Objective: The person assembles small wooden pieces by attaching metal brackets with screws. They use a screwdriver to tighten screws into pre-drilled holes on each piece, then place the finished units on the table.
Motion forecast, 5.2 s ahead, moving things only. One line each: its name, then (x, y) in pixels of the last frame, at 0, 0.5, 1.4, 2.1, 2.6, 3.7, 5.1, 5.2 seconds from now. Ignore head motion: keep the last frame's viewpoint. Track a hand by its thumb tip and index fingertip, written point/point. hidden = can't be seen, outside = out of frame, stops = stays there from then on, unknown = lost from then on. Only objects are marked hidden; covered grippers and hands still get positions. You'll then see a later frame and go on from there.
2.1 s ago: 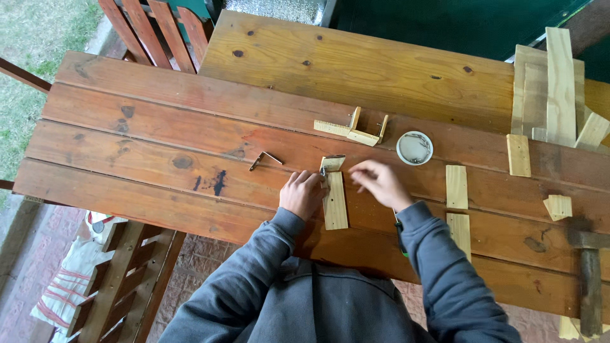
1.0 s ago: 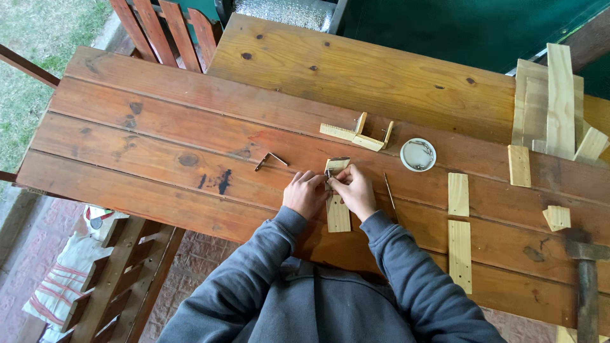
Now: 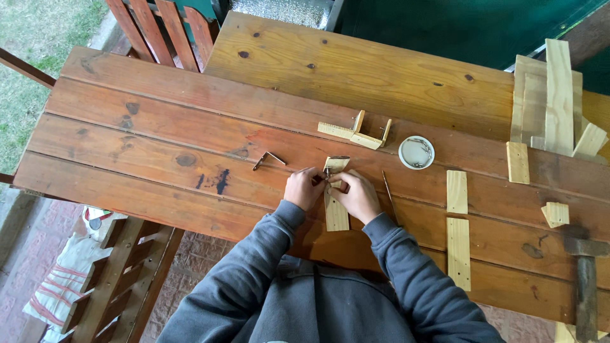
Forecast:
screwdriver with green and black handle: (389, 195) (389, 195) (402, 171) (347, 159) (338, 156) (330, 157) (330, 165) (335, 160)
right hand: (332, 188)/(330, 178) (342, 191)/(343, 181) (408, 176)/(426, 147) (354, 163)/(356, 131) (344, 159)/(336, 128) (336, 159)/(329, 153) (326, 166)/(324, 162) (330, 161)/(332, 153)

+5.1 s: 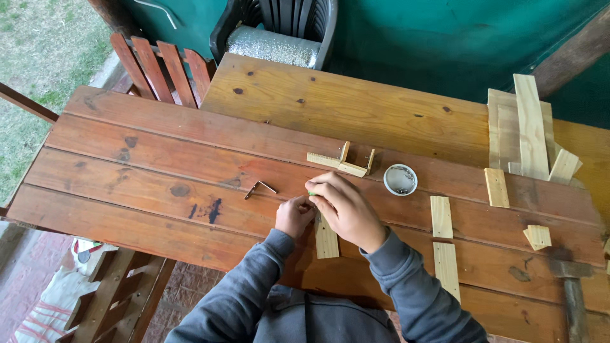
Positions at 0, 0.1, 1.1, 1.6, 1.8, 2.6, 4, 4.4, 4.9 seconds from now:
screwdriver with green and black handle: (313, 194) (318, 190) (316, 193) (325, 188) (332, 186) (319, 189) (310, 199) (325, 192) (402, 235)
right hand: (310, 196)/(308, 192) (314, 190)/(316, 184) (322, 194)/(308, 185) (320, 192)/(326, 183) (327, 185)/(330, 176) (319, 195)/(317, 180) (305, 203)/(302, 191) (319, 196)/(325, 182) (411, 254)/(423, 247)

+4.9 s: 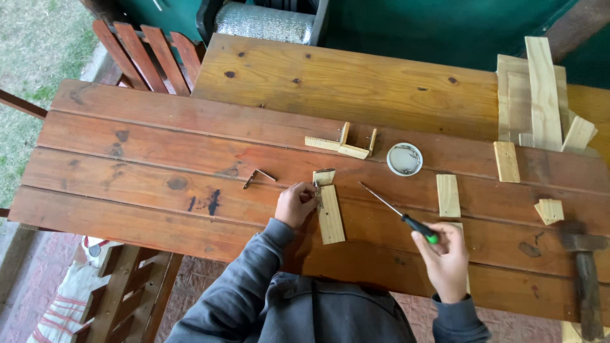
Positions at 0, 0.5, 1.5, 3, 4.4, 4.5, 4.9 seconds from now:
screwdriver with green and black handle: (407, 219) (391, 226) (391, 226) (391, 226) (341, 195) (338, 194) (334, 194)
small metal screw: hidden hidden (352, 180) (319, 202) stops
right hand: (417, 237)/(429, 230) (408, 211)/(410, 208) (354, 180)/(353, 177) (320, 200)/(320, 203) (342, 198)/(350, 175) (337, 197)/(345, 175) (330, 198)/(338, 176)

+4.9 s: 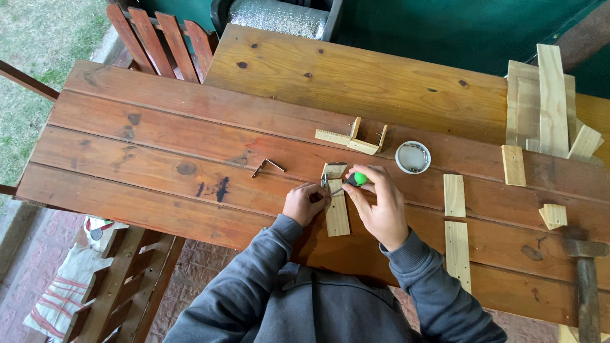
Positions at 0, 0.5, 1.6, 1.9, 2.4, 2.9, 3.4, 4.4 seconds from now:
screwdriver with green and black handle: (352, 182) (343, 188) (337, 185) (337, 182) (334, 182) (341, 175) (329, 177) (328, 162)
right hand: (346, 186)/(356, 165) (333, 198)/(331, 182) (334, 189)/(336, 174) (330, 191)/(329, 178) (336, 190)/(326, 177) (337, 181)/(335, 167) (332, 188)/(320, 173) (329, 176)/(327, 163)

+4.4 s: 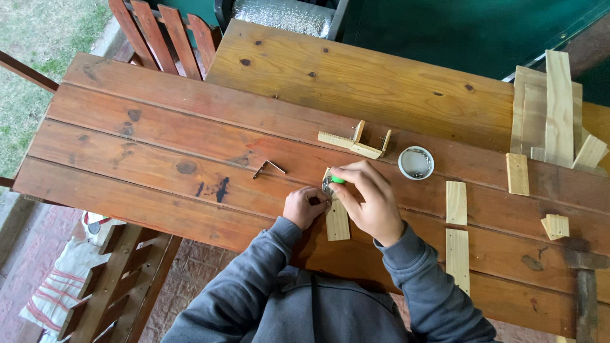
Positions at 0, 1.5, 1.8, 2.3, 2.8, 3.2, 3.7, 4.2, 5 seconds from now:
screwdriver with green and black handle: (335, 181) (329, 189) (335, 188) (341, 190) (334, 191) (335, 186) (346, 191) (341, 190) (370, 184)
right hand: (331, 184)/(330, 171) (322, 194)/(328, 184) (340, 190)/(332, 184) (334, 195)/(342, 190) (338, 195)/(324, 179) (327, 193)/(328, 176) (330, 192)/(343, 179) (337, 196)/(331, 178) (372, 182)/(381, 170)

